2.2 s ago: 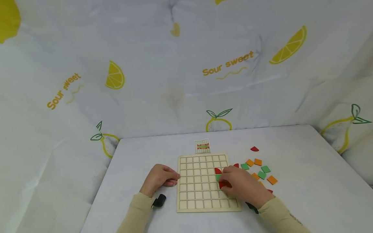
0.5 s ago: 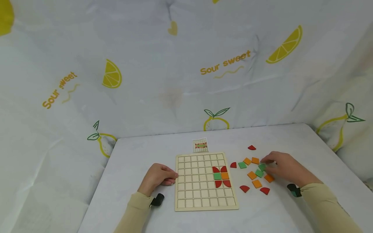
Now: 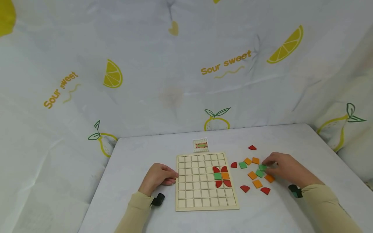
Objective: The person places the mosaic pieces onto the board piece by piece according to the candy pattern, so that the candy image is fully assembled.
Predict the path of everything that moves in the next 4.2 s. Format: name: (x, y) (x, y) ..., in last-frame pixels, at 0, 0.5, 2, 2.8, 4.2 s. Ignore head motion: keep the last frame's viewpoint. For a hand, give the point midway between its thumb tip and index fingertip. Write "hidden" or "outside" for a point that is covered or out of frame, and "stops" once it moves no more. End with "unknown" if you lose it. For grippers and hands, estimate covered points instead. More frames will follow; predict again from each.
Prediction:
green square tile: (263, 168) (241, 166) (210, 177) stops
right hand: (269, 170) (247, 168) (216, 179) (251, 173) (261, 173)

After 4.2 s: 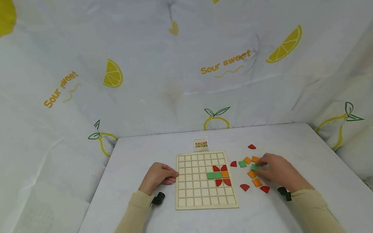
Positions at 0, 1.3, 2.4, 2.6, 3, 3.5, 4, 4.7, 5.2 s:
green square tile: (255, 167) (205, 173) (203, 176) stops
green square tile: (242, 164) (242, 164) (242, 164) (242, 164) (242, 164) (242, 164) (242, 164) (243, 165) (226, 164)
right hand: (261, 172) (210, 177) (208, 178) (208, 178) (213, 175) (237, 169) (252, 167) (249, 167) (231, 168)

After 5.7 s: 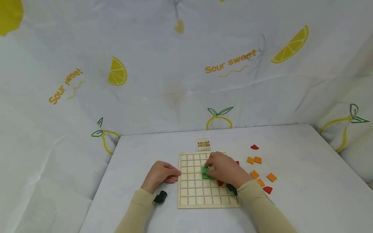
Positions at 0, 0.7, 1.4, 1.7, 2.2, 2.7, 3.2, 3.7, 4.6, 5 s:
green square tile: (205, 170) (198, 176) stops
orange square tile: (258, 160) (258, 160) (258, 160) (258, 160) (258, 160) (258, 160) (259, 160) (248, 159) (214, 166) (212, 167)
right hand: (211, 173) (203, 178) (206, 175) (223, 165) (258, 160) (264, 161) (265, 163) (254, 162) (219, 169) (218, 170)

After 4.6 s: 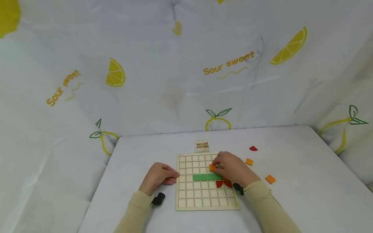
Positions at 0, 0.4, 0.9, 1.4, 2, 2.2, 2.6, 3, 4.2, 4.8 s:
orange square tile: (270, 179) (270, 179) (270, 179) (270, 179) (271, 179) (271, 179) (270, 179) (266, 177) (215, 183) (212, 184)
right hand: (218, 171) (217, 171) (216, 172) (223, 169) (270, 179) (276, 182) (277, 180) (272, 180) (220, 186) (219, 186)

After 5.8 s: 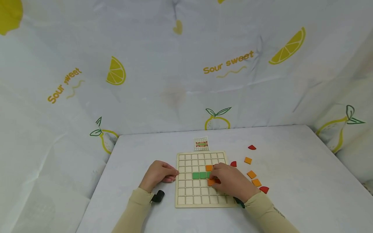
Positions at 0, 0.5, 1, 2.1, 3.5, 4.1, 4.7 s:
orange square tile: (248, 160) hidden hidden (248, 160) (243, 160) (212, 165) (202, 167)
right hand: (218, 184) (229, 172) (249, 161) (254, 163) (249, 163) (218, 167) (207, 169)

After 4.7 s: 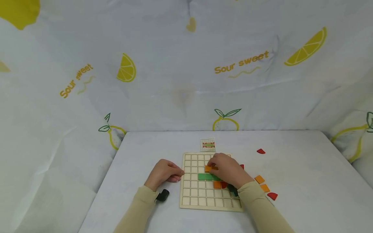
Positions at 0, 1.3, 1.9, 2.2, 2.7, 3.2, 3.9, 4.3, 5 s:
orange square tile: (259, 179) (259, 179) (259, 179) (259, 179) (259, 179) (257, 178) (242, 175) (222, 176) (210, 184)
right hand: (214, 171) (213, 171) (239, 173) (261, 180) (265, 181) (263, 181) (248, 179) (229, 180) (216, 186)

